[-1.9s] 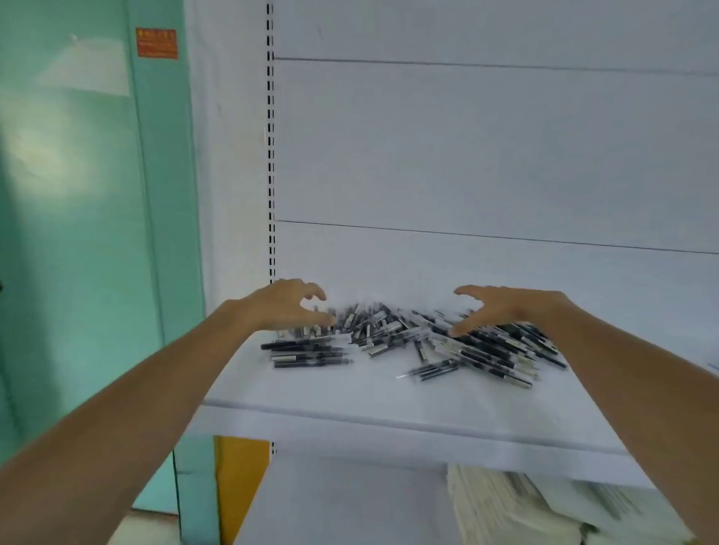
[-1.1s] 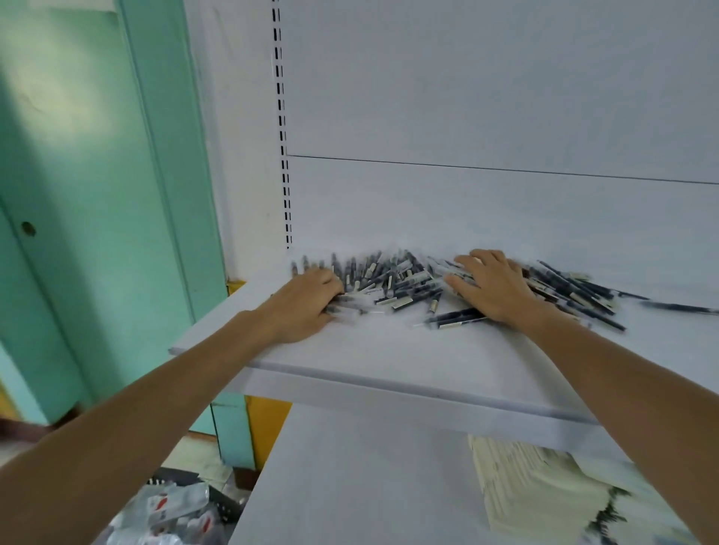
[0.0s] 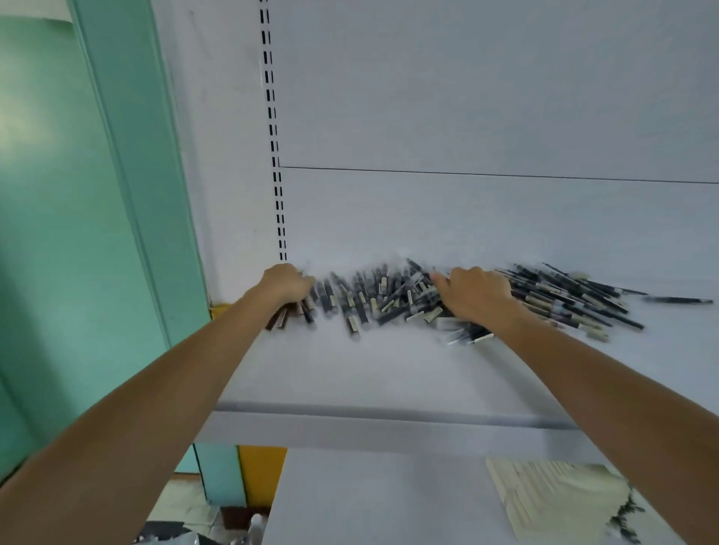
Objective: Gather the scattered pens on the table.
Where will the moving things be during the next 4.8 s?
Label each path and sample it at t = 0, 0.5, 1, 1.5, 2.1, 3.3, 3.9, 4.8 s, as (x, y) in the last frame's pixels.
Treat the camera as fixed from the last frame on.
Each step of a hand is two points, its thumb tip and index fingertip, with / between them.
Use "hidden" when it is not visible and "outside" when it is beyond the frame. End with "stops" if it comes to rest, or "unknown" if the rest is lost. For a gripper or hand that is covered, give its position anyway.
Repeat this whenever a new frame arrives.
pile of black pens: (433, 301) (430, 299) (446, 299) (444, 300) (428, 299) (465, 304) (472, 304) (460, 297)
left hand: (313, 275)/(295, 283) (359, 262)/(334, 288) (397, 279)/(354, 295) (393, 263)/(361, 263) (379, 285)/(358, 276) (439, 290)/(381, 260) (404, 266)/(379, 254) (416, 296)/(376, 260)
right hand: (436, 270)/(459, 290) (390, 270)/(424, 271) (392, 266)/(401, 275) (378, 249)/(371, 266) (350, 254)/(347, 260) (404, 263)/(400, 271) (548, 267)/(566, 264) (502, 255)/(514, 248)

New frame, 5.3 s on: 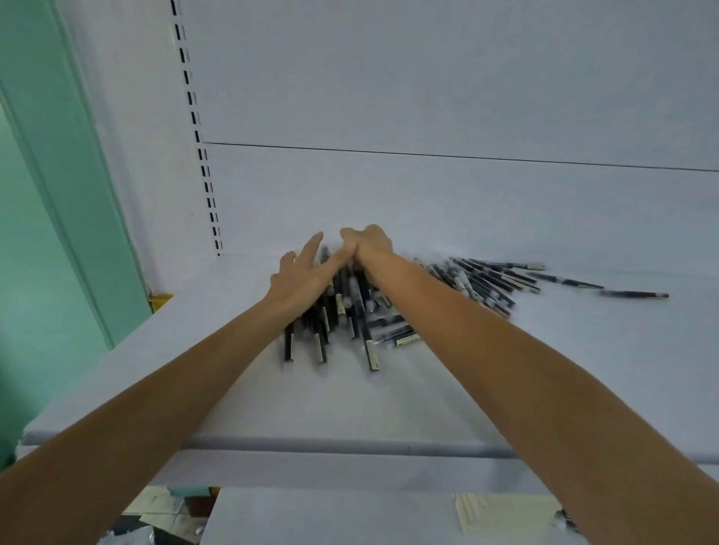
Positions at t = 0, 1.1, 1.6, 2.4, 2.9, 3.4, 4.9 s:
pile of black pens: (376, 301) (362, 294) (358, 292) (360, 293) (369, 293) (359, 289) (370, 291)
left hand: (360, 241)/(322, 229) (339, 280)/(302, 250) (345, 259)/(302, 248) (346, 276)/(312, 244) (341, 262)/(308, 240) (345, 278)/(312, 248) (354, 272)/(310, 241)
right hand: (343, 239)/(350, 254) (401, 304)/(404, 303) (352, 247)/(366, 258) (376, 251)/(377, 249) (403, 258)/(430, 275) (379, 245)/(387, 241) (444, 256)/(460, 268)

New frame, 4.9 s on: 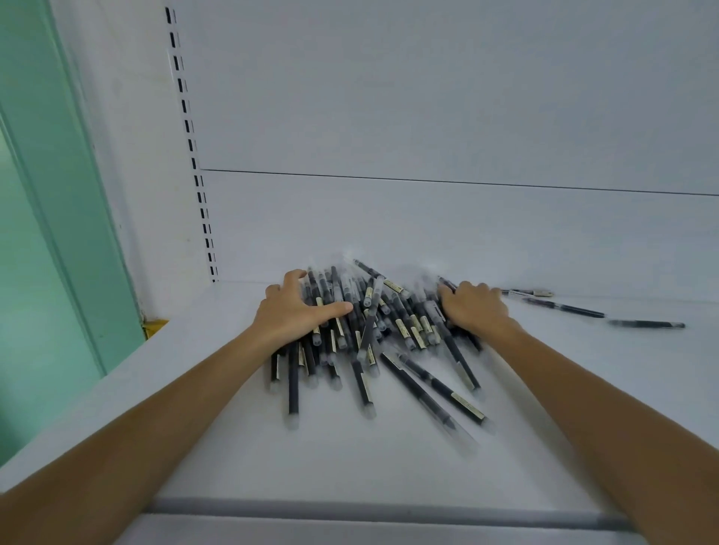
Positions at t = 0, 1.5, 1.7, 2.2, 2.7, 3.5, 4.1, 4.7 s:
pile of black pens: (368, 320) (357, 324) (357, 330) (354, 320) (349, 318) (342, 322) (347, 323) (347, 327)
small bunch of black pens: (550, 302) (550, 302) (550, 302) (550, 302) (550, 302) (550, 302) (550, 302) (566, 308)
left hand: (351, 303)/(306, 268) (339, 283)/(305, 259) (340, 280)/(306, 261) (334, 277)/(301, 264) (329, 280)/(301, 266) (350, 279)/(317, 268) (340, 286)/(310, 264) (338, 293)/(313, 267)
right hand: (445, 283)/(463, 295) (404, 313)/(441, 327) (404, 401)/(432, 383) (497, 326)/(497, 340) (412, 280)/(425, 302) (352, 281)/(390, 269) (514, 312)/(525, 311) (548, 305)/(539, 292)

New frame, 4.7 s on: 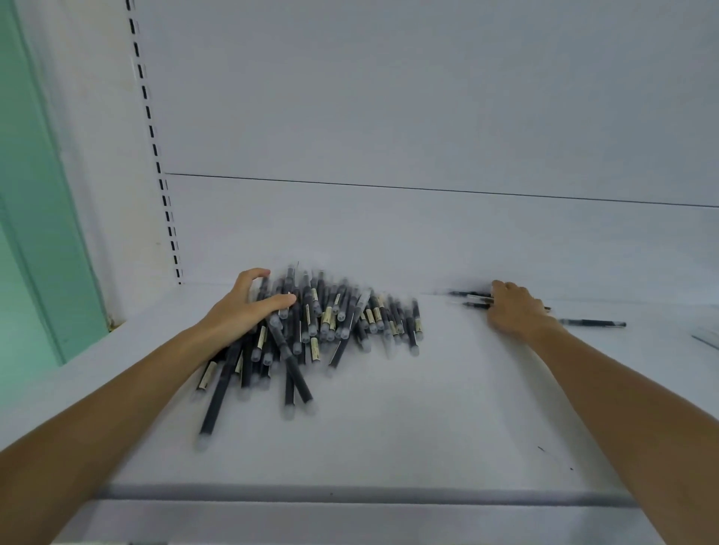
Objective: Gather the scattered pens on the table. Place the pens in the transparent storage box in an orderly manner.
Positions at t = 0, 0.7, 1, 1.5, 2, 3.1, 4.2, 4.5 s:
pile of black pens: (303, 326) (303, 322) (307, 319) (309, 317) (319, 317) (323, 322) (330, 312) (330, 312)
small bunch of black pens: (489, 301) (493, 310) (545, 308) (608, 314) (482, 307) hidden hidden hidden
black pen with clear cap: (590, 323) (590, 323) (578, 329) (556, 340) (533, 351) hidden hidden hidden
black pen with clear cap: hidden hidden hidden hidden hidden hidden (290, 350) (317, 349)
black pen with clear cap: hidden hidden hidden hidden hidden hidden (151, 328) (209, 325)
left hand: (293, 292)/(272, 268) (297, 292)/(271, 268) (298, 292)/(270, 270) (300, 295)/(268, 276) (294, 289)/(269, 275) (233, 287)/(222, 271) (238, 359)/(201, 364) (217, 314)/(231, 323)
right hand: (501, 305)/(494, 294) (478, 310)/(480, 306) (523, 300)/(531, 299) (601, 326)/(618, 325) (494, 311)/(496, 315) (355, 281)/(360, 270) (281, 307)/(290, 308) (319, 291)/(327, 291)

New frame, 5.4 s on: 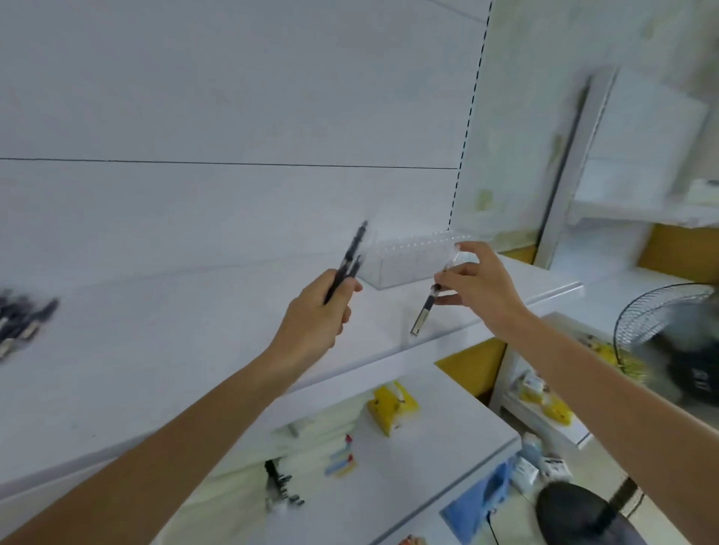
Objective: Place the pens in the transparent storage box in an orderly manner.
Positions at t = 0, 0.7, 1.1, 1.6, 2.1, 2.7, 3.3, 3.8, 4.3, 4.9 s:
black pen with clear cap: (427, 307) (389, 199) (372, 216) (377, 201) (365, 233) stops
black pen with clear cap: (346, 261) (339, 214) (354, 236) (367, 238) (371, 218) (404, 186) (382, 205) (376, 235) stops
black pen with clear cap: (352, 272) (332, 223) (342, 243) (354, 246) (361, 230) (368, 237) (370, 245) (385, 227) (430, 184) (389, 225)
left hand: (349, 277)/(360, 291) (341, 227)/(338, 243) (347, 244)/(357, 266) (362, 251)/(373, 268) (367, 232)/(376, 245) (374, 236)/(377, 252) (366, 258)/(377, 267) (381, 235)/(388, 248) (382, 253)/(376, 256) (385, 286)/(368, 279)
right hand: (435, 279)/(449, 247) (394, 188)/(405, 156) (368, 207)/(365, 176) (373, 192)/(373, 159) (374, 198)/(370, 174) (399, 174)/(404, 139) (380, 196)/(381, 163) (389, 198)/(381, 184) (413, 171)/(422, 140) (380, 217)/(375, 189)

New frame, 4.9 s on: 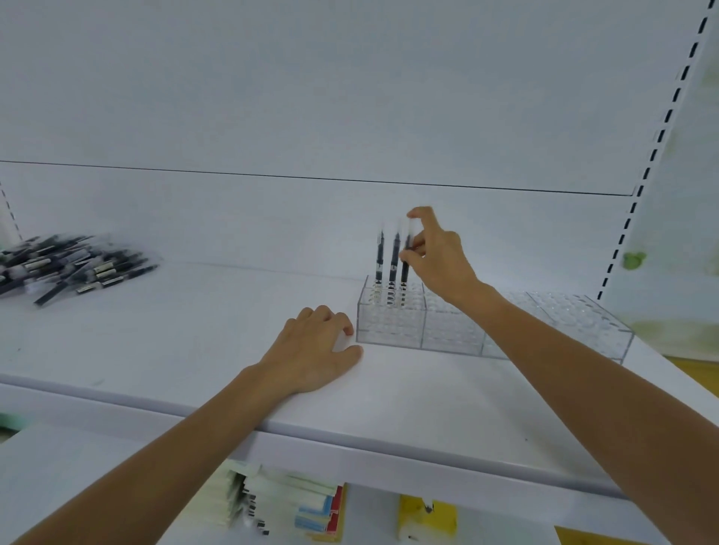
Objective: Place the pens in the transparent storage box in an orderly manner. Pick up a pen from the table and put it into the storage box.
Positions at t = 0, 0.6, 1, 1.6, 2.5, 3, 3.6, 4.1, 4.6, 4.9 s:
black pen with clear cap: (406, 262) (399, 276) (399, 276) (399, 276) (399, 276) (399, 276) (399, 276) (399, 276) (399, 276) hidden
black pen with clear cap: hidden hidden hidden outside outside outside outside outside outside (126, 339)
black pen with clear cap: hidden hidden hidden hidden hidden hidden hidden outside (52, 293) (191, 315)
black pen with clear cap: hidden hidden hidden hidden outside outside outside (6, 250) (172, 369) (289, 455)
left hand: (360, 339)/(355, 324) (266, 309)/(268, 298) outside outside outside outside outside outside (64, 283)/(50, 324) (202, 306)/(190, 353)
right hand: (405, 249)/(406, 213) (336, 215)/(338, 161) (23, 264)/(32, 219) outside/(2, 236) outside outside outside (9, 235)/outside (162, 348)/(201, 280) (288, 422)/(335, 331)

